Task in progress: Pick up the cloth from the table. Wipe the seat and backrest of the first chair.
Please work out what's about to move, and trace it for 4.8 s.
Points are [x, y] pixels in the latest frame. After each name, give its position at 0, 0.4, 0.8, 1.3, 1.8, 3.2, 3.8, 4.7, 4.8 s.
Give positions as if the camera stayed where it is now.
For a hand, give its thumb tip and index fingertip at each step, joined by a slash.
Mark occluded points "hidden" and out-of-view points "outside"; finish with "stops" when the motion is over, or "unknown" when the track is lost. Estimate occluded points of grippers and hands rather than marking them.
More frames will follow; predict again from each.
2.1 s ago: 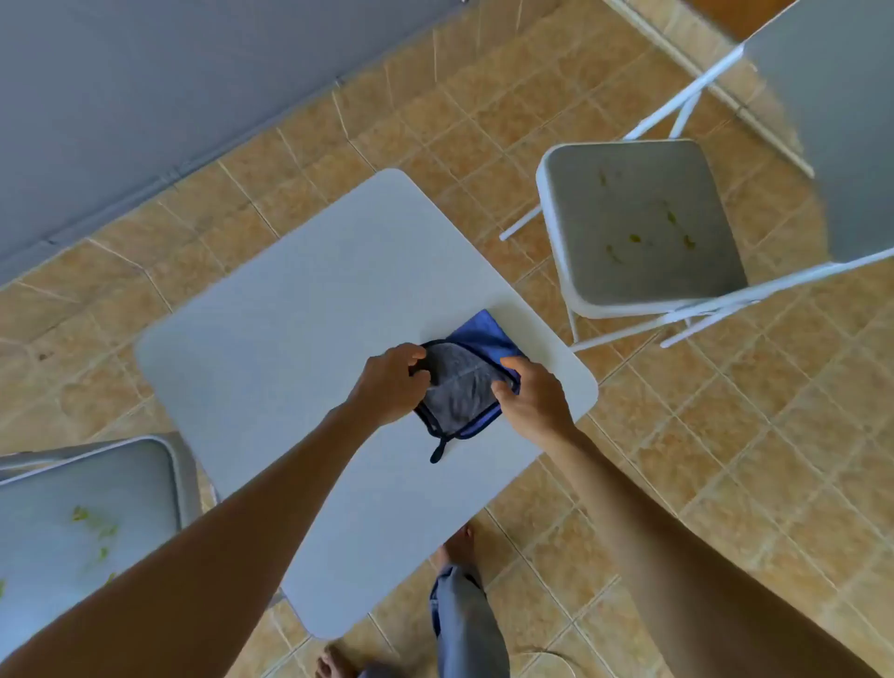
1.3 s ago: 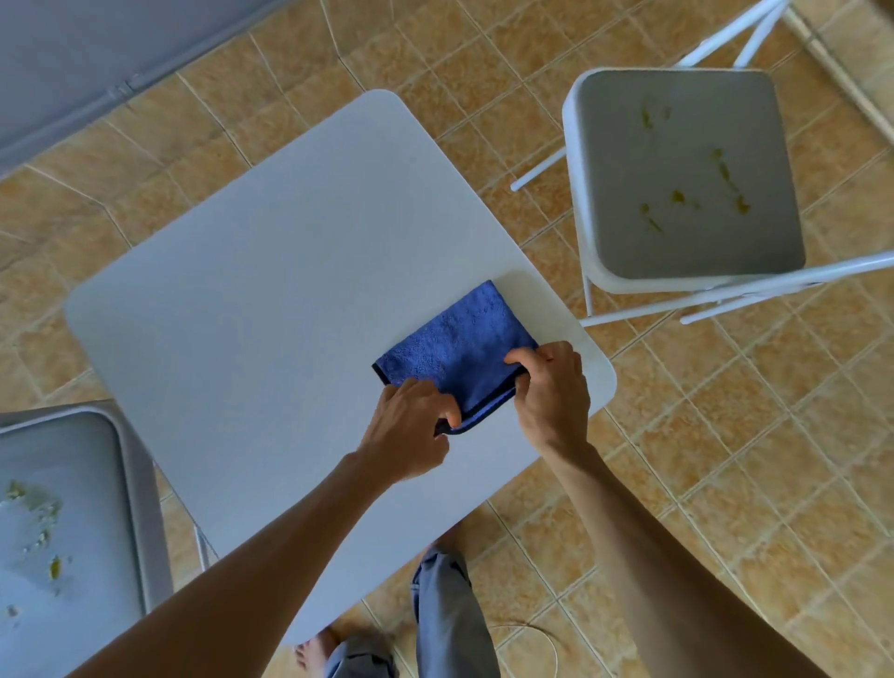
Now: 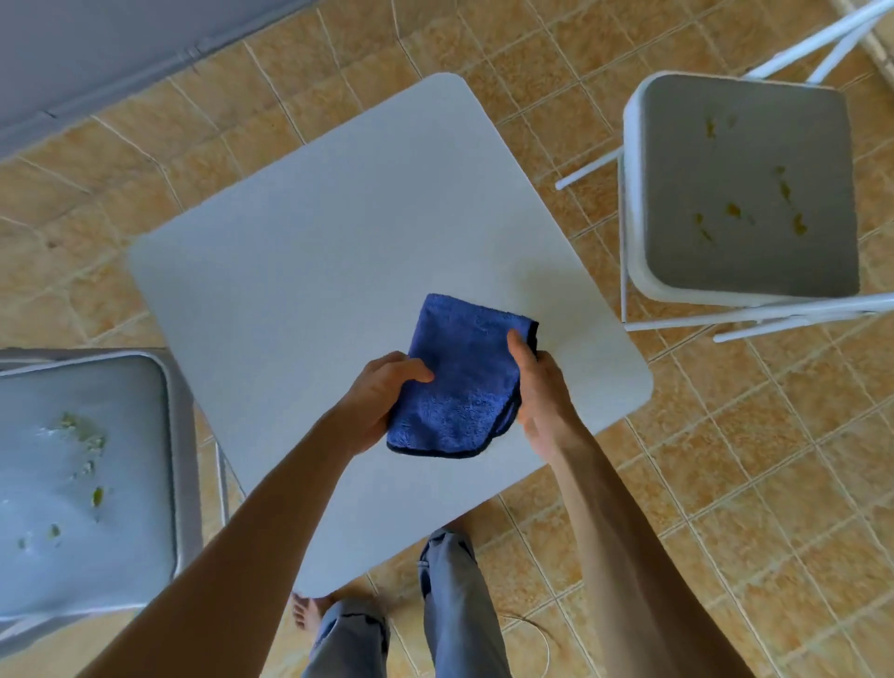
blue cloth with black trim: [461, 375] [232, 464] outside outside [65, 571] outside outside outside outside
left hand: [431, 378]/[428, 377] [205, 504]/[189, 440] outside outside [4, 619]/outside [40, 594]/[13, 602] [51, 591]/[14, 600] [51, 591]/[23, 593] [49, 591]/[19, 594]
right hand: [499, 339]/[494, 356] [272, 415]/[263, 410] outside/[10, 617] outside [93, 597]/[51, 585] [6, 541]/outside [4, 552]/outside outside outside

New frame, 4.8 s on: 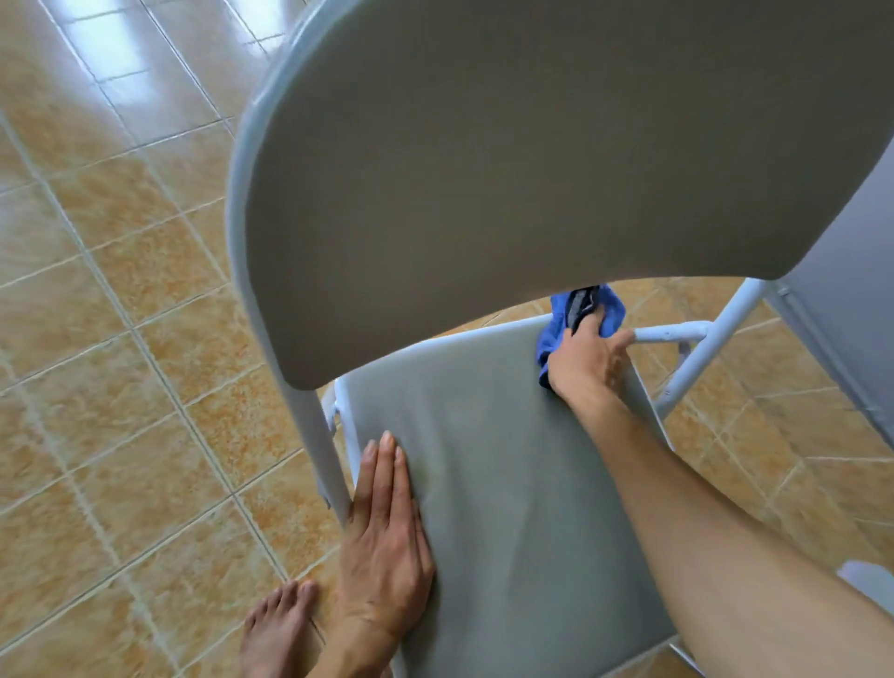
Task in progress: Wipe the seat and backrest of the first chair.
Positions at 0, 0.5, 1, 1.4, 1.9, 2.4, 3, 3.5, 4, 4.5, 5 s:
blue cloth with black trim: [576, 319] [491, 342] [429, 548] [404, 429] [527, 413] [629, 547] [657, 521] [601, 543] [619, 520] [571, 472] [462, 374]
left hand: [405, 508]/[391, 455] [384, 525]/[396, 501] [344, 505]/[341, 517] [340, 510]/[341, 525] [383, 520]/[405, 506] [416, 427]/[395, 382] stops
right hand: [573, 334]/[607, 302] [501, 344]/[505, 322] [460, 578]/[412, 537] [402, 466]/[399, 411] [537, 424]/[537, 378] [632, 592]/[637, 533] [647, 562]/[663, 504] [605, 582]/[610, 524] [602, 537]/[632, 483] [554, 489]/[587, 464] [459, 406]/[478, 365]

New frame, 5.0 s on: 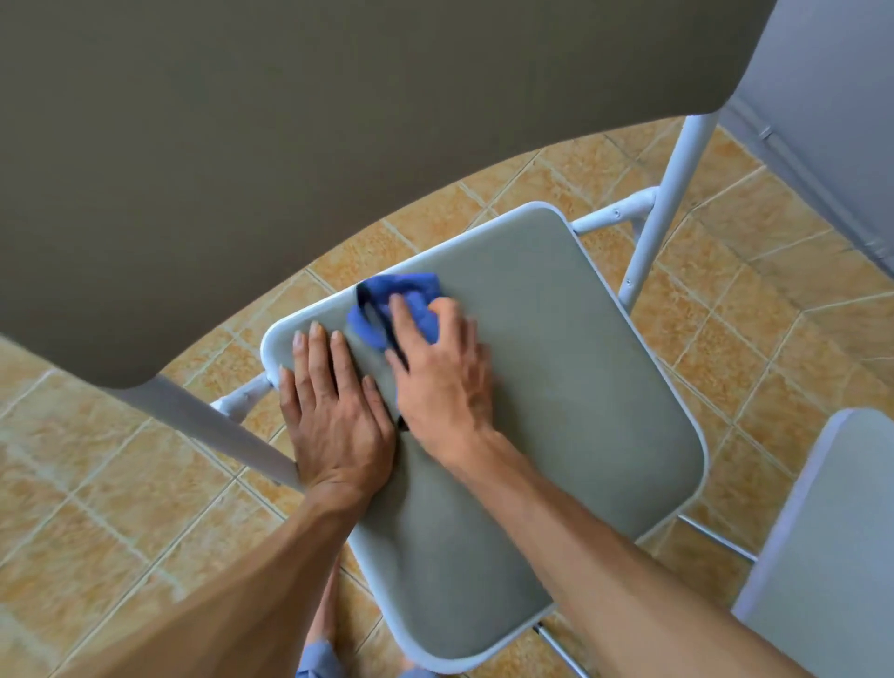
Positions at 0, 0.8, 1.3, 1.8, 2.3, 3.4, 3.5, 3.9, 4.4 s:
blue cloth with black trim: [393, 310] [534, 214] [458, 278] [311, 371] [381, 446] [606, 460] [529, 520] [685, 401] [484, 569]
left hand: [358, 379]/[324, 336] [361, 378]/[325, 334] [362, 377]/[328, 334] [363, 524]/[335, 470] [340, 535]/[328, 467] [431, 461]/[417, 404] [431, 459]/[414, 401] [437, 459]/[420, 397] [424, 436]/[444, 414]
right hand: [397, 346]/[409, 296] [540, 246]/[552, 189] [477, 303]/[458, 250] [329, 390]/[290, 336] [420, 476]/[370, 427] [578, 507]/[620, 450] [508, 587]/[537, 506] [670, 450]/[709, 396] [503, 560]/[497, 524]

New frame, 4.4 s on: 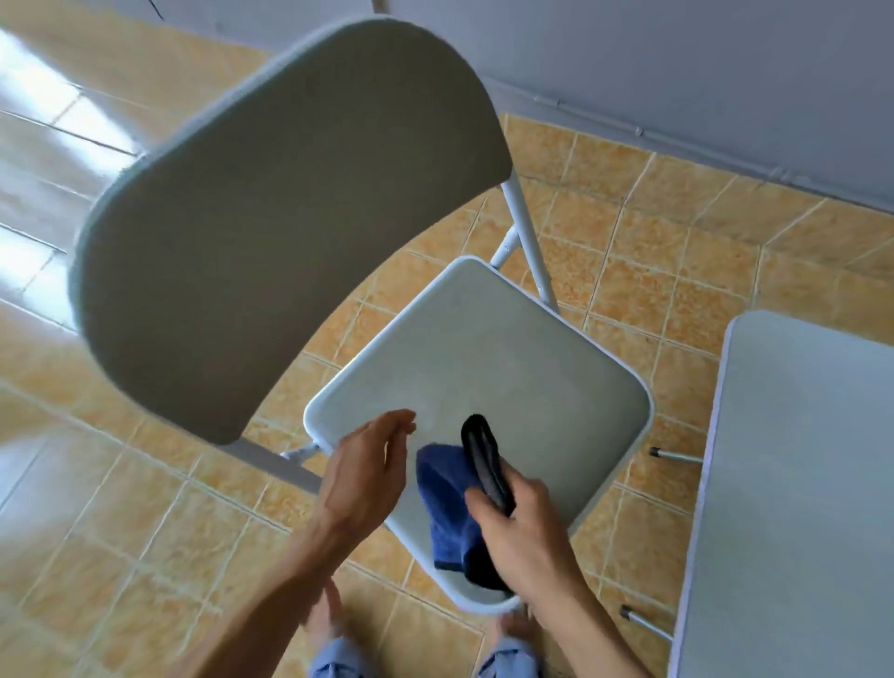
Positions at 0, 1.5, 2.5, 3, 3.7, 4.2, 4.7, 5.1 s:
blue cloth with black trim: [462, 500] [346, 262] [243, 122] [327, 126] [513, 153] [514, 147] [465, 147] [328, 204]
left hand: [398, 427]/[412, 412] [115, 107]/[136, 170] [144, 26]/[172, 85] [220, 41]/[223, 97] [223, 44]/[216, 103] [219, 37]/[218, 103] [225, 33]/[216, 95] [219, 26]/[235, 108]
right hand: [471, 489]/[466, 471] [323, 267]/[377, 246] [193, 99]/[299, 91] [317, 118]/[370, 118] [521, 143]/[545, 145] [524, 135]/[547, 137] [472, 135]/[507, 131] [313, 198]/[369, 193]

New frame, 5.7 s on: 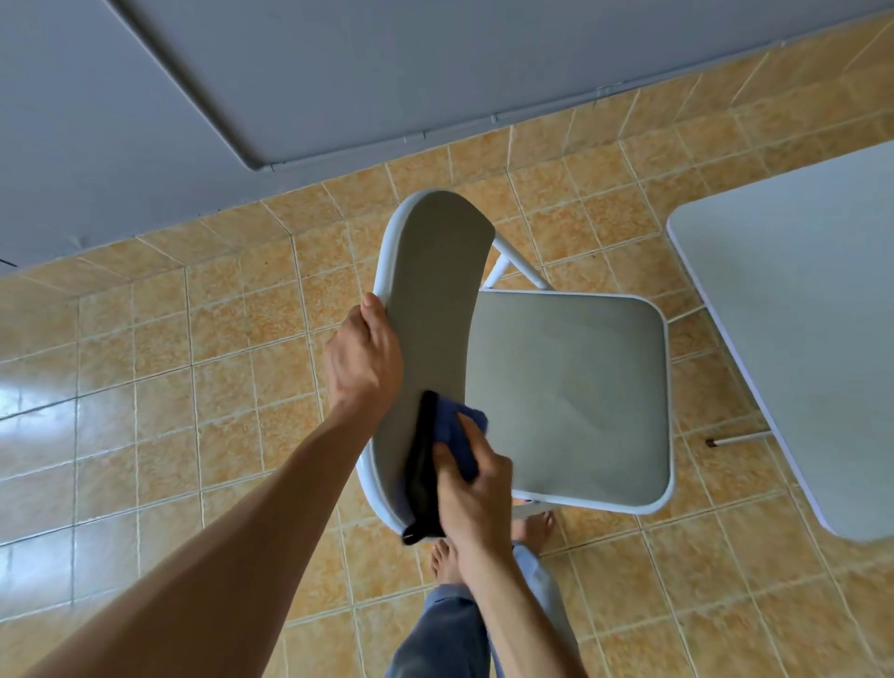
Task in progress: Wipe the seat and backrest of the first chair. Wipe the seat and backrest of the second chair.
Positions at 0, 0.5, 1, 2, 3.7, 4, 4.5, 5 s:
blue cloth with black trim: [441, 450] [420, 422] [449, 374] [478, 208] outside outside outside hidden
left hand: [363, 292]/[386, 331] [363, 291]/[385, 339] [363, 292]/[380, 346] [356, 293]/[382, 336] [796, 644]/[752, 622] outside outside outside
right hand: [442, 445]/[448, 422] [418, 421]/[432, 384] [449, 367]/[458, 343] [482, 193]/[482, 185] outside outside outside unknown

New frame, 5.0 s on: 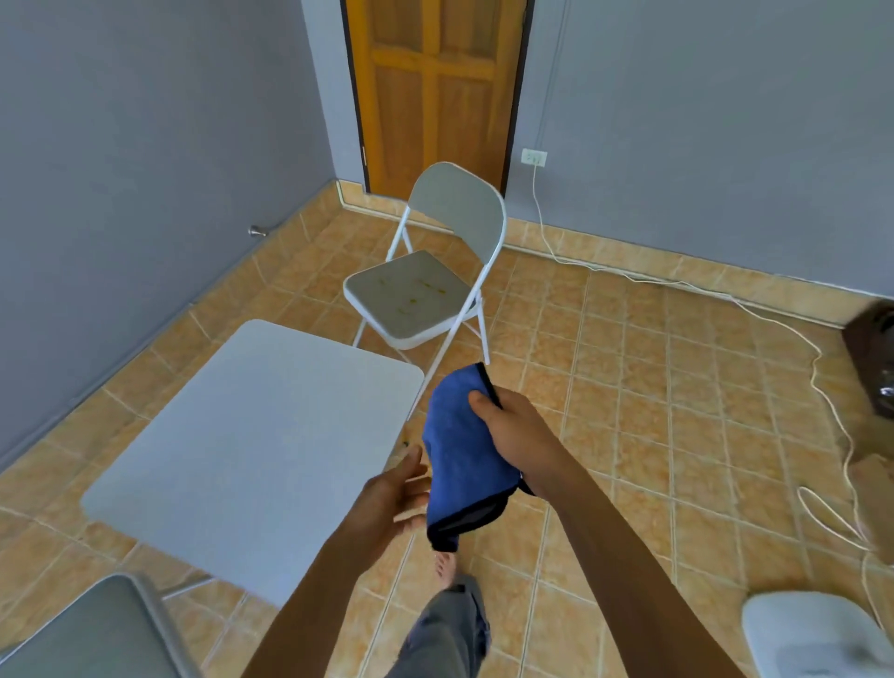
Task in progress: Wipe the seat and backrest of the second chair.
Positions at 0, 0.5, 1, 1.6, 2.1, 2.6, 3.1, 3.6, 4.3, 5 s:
blue cloth with black trim: [467, 454] [515, 304] [504, 221] [467, 234] [437, 244] [395, 301] [427, 286] [394, 294] [425, 284] hidden
left hand: [423, 445]/[437, 462] [484, 299]/[480, 296] [519, 214]/[516, 227] [462, 232]/[460, 230] [417, 251]/[423, 263] [365, 311]/[365, 317] [364, 316]/[372, 326] stops
right hand: [470, 389]/[457, 389] [548, 261]/[536, 274] [523, 191]/[495, 211] [469, 224]/[459, 218] [434, 241]/[428, 231] [399, 312]/[386, 300] [435, 289]/[423, 276] [399, 298]/[389, 283] [419, 295]/[427, 284] unknown

